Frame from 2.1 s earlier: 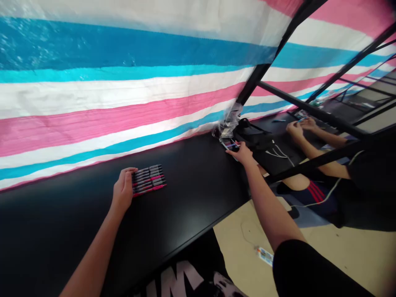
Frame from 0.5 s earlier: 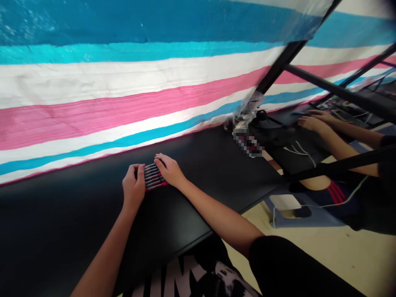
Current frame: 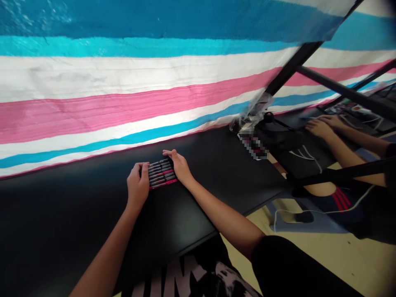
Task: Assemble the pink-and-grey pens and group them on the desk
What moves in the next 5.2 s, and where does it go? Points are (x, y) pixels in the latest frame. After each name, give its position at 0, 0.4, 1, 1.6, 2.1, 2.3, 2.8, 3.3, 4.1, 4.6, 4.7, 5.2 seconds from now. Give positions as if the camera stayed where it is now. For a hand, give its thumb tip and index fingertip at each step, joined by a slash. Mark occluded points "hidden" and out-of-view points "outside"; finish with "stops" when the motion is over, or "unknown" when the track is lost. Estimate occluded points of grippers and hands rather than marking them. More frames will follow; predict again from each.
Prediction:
bunch of pink and grey pens: (161, 173) (160, 173) (158, 175) (161, 182) (163, 184) (165, 193) (169, 214) stops
grey and black pen: hidden hidden hidden hidden hidden hidden hidden (161, 197) (152, 165) (155, 167) stops
left hand: (145, 164)/(149, 166) (144, 163)/(149, 165) (134, 164)/(143, 165) (137, 170)/(147, 170) (142, 173)/(149, 172) (142, 184)/(151, 181) (144, 206)/(154, 199) (149, 201)/(150, 197) (151, 170)/(152, 170) stops
right hand: (173, 149)/(162, 155) (171, 151)/(162, 156) (171, 150)/(167, 152) (176, 156)/(166, 163) (179, 158)/(165, 165) (186, 164)/(169, 171) (184, 188)/(171, 191) (172, 192)/(169, 195) (155, 164)/(155, 162) (157, 165)/(159, 161) (157, 162)/(163, 167) (156, 166)/(161, 168)

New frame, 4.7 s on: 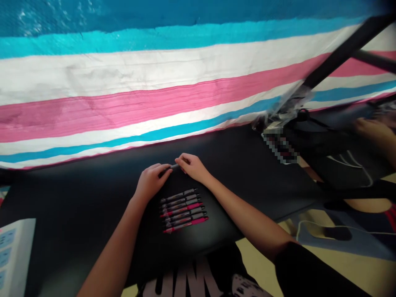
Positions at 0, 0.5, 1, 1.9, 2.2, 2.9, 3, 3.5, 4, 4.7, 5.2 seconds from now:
left hand: (170, 171)/(172, 168) (169, 170)/(171, 168) (164, 170)/(167, 168) (164, 170)/(166, 168) (162, 169)/(169, 164) (165, 168)/(168, 166) stops
right hand: (175, 160)/(179, 165) (174, 164)/(177, 167) (179, 159)/(178, 157) (183, 158)/(185, 159) (183, 157)/(183, 157) (180, 160)/(182, 160) (180, 159)/(183, 160) (183, 159)/(182, 160) (180, 159)/(180, 158) stops

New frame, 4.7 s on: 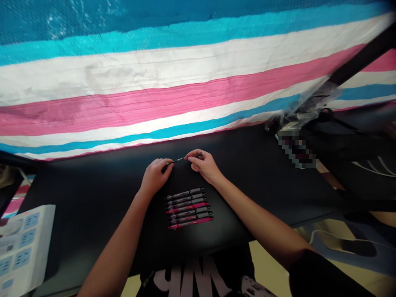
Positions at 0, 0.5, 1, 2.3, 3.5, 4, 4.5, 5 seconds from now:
right hand: (187, 158)/(188, 157) (186, 157)/(186, 158) (184, 161)/(183, 160) (195, 151)/(189, 153) (193, 150)/(187, 158) (189, 156)/(189, 154) (188, 157)/(188, 157) (190, 159)/(190, 156)

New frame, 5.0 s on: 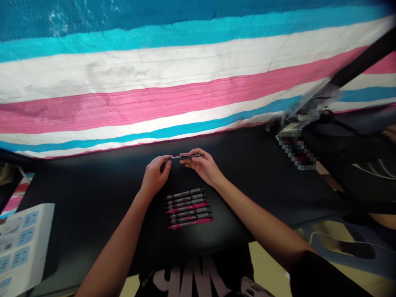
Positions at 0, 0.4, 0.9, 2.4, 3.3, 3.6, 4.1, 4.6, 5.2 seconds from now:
grey and black pen: (179, 157) (179, 160) (179, 158) (180, 162) (179, 163) (180, 164) (169, 161) stops
left hand: (169, 162)/(172, 158) (171, 162)/(171, 159) (172, 162)/(174, 160) (174, 165)/(177, 163) (175, 167)/(177, 164) (177, 167)/(179, 166) (147, 152)/(164, 158) (147, 155)/(160, 167) (149, 156)/(159, 165)
right hand: (191, 159)/(191, 156) (193, 153)/(191, 153) (194, 159)/(193, 156) (185, 163)/(186, 161) (186, 162)/(189, 164) (188, 161)/(192, 169) (183, 163)/(186, 167) stops

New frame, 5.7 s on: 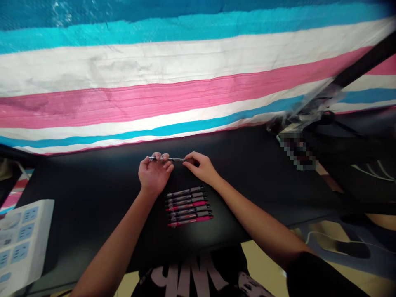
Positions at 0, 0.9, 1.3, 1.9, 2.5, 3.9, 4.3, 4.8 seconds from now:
grey and black pen: (169, 158) (170, 158) (170, 157) (170, 158) (172, 157) (176, 154) (177, 156) (178, 156)
left hand: (151, 153)/(158, 161) (152, 153)/(158, 160) (153, 153)/(158, 158) (153, 153)/(159, 156) (154, 152)/(159, 153) (159, 149)/(166, 151) (167, 162)/(167, 158) (166, 162)/(169, 159)
right hand: (183, 163)/(185, 162) (186, 161)/(186, 159) (187, 159)/(186, 159) (186, 160)/(185, 159) (187, 159)/(186, 159) (190, 155)/(189, 155) stops

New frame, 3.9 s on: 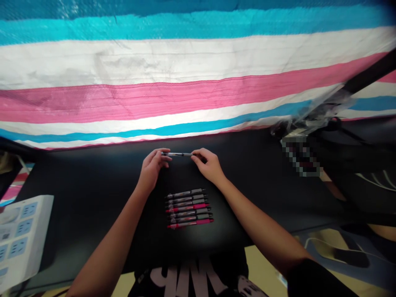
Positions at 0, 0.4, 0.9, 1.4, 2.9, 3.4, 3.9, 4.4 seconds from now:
grey and black pen: (186, 194) (186, 194) (186, 194) (186, 194) (182, 163) stops
left hand: (161, 149)/(168, 151) (168, 162)/(169, 158) (168, 162)/(170, 159) (177, 165)/(178, 163) stops
right hand: (192, 156)/(191, 156) (193, 157)/(190, 157) (195, 157)/(190, 154) (199, 153)/(195, 153) (188, 159)/(189, 161) (187, 163)/(187, 163) (187, 163)/(189, 162) (194, 154)/(193, 153)

